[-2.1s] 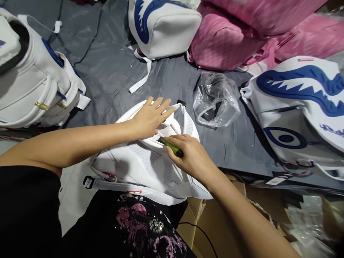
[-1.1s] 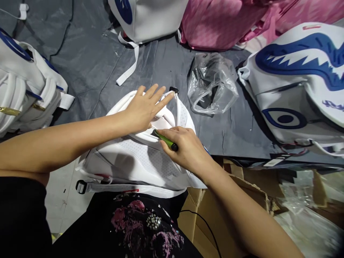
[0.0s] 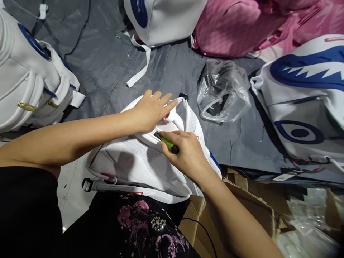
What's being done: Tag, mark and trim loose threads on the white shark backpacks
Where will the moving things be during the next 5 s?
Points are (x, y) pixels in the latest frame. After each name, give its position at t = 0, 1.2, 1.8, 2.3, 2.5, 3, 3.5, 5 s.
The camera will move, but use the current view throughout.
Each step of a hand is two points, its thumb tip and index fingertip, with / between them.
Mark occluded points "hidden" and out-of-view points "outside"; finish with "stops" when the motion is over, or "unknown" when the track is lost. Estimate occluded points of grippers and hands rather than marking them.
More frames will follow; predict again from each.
white shark backpack: (150, 156) (149, 155) (155, 157) (161, 158) (163, 156) (165, 155) (163, 154) (161, 154)
green pen-shaped tool: (168, 143) (168, 143) (167, 144) (156, 138) (158, 139) (155, 136) (154, 134) (149, 134)
left hand: (162, 126)/(179, 101) (163, 128)/(181, 101) (145, 131)/(173, 98) (141, 126)/(172, 95) (136, 123)/(169, 96) (137, 123)/(166, 93) (138, 122)/(166, 94) (137, 119)/(164, 96)
right hand: (162, 142)/(157, 138) (161, 140)/(158, 134) (160, 141)/(156, 134) (150, 137)/(145, 128) (153, 138)/(148, 129) (148, 135)/(142, 128) (149, 134)/(148, 130) (150, 136)/(145, 129)

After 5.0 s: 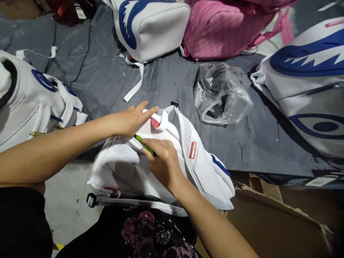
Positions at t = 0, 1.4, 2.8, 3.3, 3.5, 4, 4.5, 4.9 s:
white shark backpack: (160, 165) (161, 165) (157, 167) (153, 166) (153, 168) (147, 175) (144, 176) (144, 176)
green pen-shaped tool: (145, 146) (147, 145) (242, 114) (241, 117) (242, 107) hidden hidden hidden
small dark card tag: hidden hidden hidden hidden (225, 105) (157, 136) (143, 145) hidden
left hand: (134, 132)/(157, 108) (133, 131)/(157, 108) (130, 129)/(153, 108) (130, 130)/(153, 109) (132, 131)/(154, 108) (137, 134)/(132, 106) (128, 150)/(120, 120) (127, 149)/(119, 120)
right hand: (147, 148)/(141, 141) (147, 147)/(142, 140) (211, 108)/(211, 105) (214, 111)/(210, 114) (234, 105)/(229, 106) (168, 133)/(160, 134) (147, 148)/(143, 149) (144, 147)/(143, 148)

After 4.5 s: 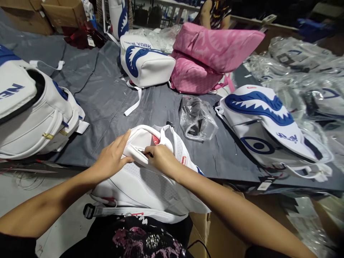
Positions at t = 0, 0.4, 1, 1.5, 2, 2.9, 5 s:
white shark backpack: (148, 179) (149, 177) (147, 179) (170, 171) outside (65, 50) (65, 50)
white shark backpack: (30, 108) (30, 108) (30, 108) (30, 108) (30, 108) (30, 108) (140, 159)
green pen-shaped tool: hidden hidden (169, 146) (169, 126) (170, 64) hidden hidden
left hand: (130, 157)/(130, 130) (130, 156)/(130, 129) (129, 154)/(123, 129) (147, 177)/(158, 165) unknown
right hand: (148, 155)/(144, 157) (145, 154)/(144, 156) (144, 151)/(144, 151) (183, 220)/(170, 202) (128, 3)/(117, 0) (115, 71)/(114, 64) (143, 170)/(138, 158)

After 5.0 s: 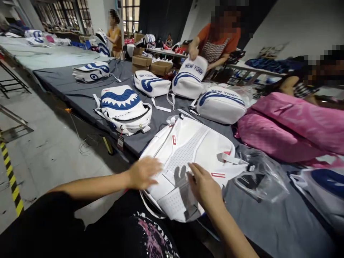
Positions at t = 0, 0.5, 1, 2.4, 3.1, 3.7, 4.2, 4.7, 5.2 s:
white shark backpack: (185, 165) (177, 173) (170, 162) (161, 158) (162, 157) (163, 158) (161, 158) (161, 157) (167, 166)
green pen-shaped tool: hidden hidden hidden (242, 193) (239, 187) (237, 184) (238, 184) (233, 183) (239, 190)
left hand: (157, 183)/(161, 171) (199, 190)/(197, 184) (226, 177)/(221, 166) (213, 176)/(211, 174) (212, 174)/(209, 174) (212, 173)/(208, 173) (211, 173)/(207, 174) (210, 172)/(207, 173) (203, 165)/(205, 159)
right hand: (188, 172)/(185, 164) (218, 184)/(216, 186) (225, 190)/(226, 191) (234, 183)/(232, 182) (225, 175)/(223, 179) (223, 173)/(222, 178) (223, 172)/(221, 177) (221, 172)/(220, 176) (224, 177)/(224, 178)

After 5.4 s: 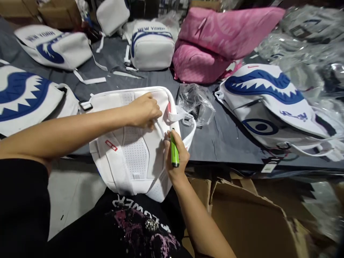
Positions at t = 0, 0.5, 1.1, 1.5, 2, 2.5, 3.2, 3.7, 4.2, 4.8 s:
white shark backpack: (134, 142) (137, 171) (139, 157) (138, 154) (140, 153) (139, 152) (138, 149) (138, 150) (136, 151) (146, 152)
green pen-shaped tool: (174, 150) (143, 164) (160, 149) (156, 139) (157, 137) (155, 139) (157, 138) (152, 137) (149, 136) (143, 135)
left hand: (151, 122)/(151, 116) (128, 141)/(126, 140) (139, 135)/(157, 108) (145, 129)/(156, 110) (144, 128)/(157, 111) (145, 126)/(153, 109) (144, 125)/(153, 111) (145, 124)/(153, 111) (145, 124)/(154, 111) (130, 131)/(147, 103)
right hand: (166, 141)/(171, 127) (141, 155)/(131, 153) (147, 147)/(148, 136) (147, 142)/(146, 135) (150, 138)/(146, 134) (151, 140)/(147, 137) (150, 138)/(146, 135) (146, 137)/(142, 135) (144, 136)/(141, 134) (138, 135)/(135, 131)

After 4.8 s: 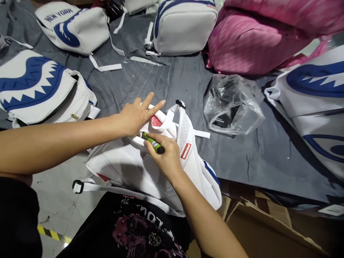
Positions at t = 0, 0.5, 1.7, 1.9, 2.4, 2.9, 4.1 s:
white shark backpack: (155, 163) (157, 165) (159, 160) (157, 160) (155, 161) (153, 160) (146, 161)
green pen-shaped tool: (153, 143) (154, 142) (149, 139) (148, 138) (149, 138) (148, 139) (246, 129)
left hand: (139, 133)/(163, 102) (134, 126)/(162, 104) (135, 124)/(152, 98) (136, 124)/(152, 98) (136, 124)/(152, 98) (135, 124)/(152, 98) (135, 122)/(149, 98)
right hand: (147, 142)/(145, 136) (148, 141)/(146, 135) (141, 138)/(139, 131) (142, 139)/(137, 131) (142, 138)/(136, 131) (142, 137)/(139, 130) (222, 125)/(218, 126)

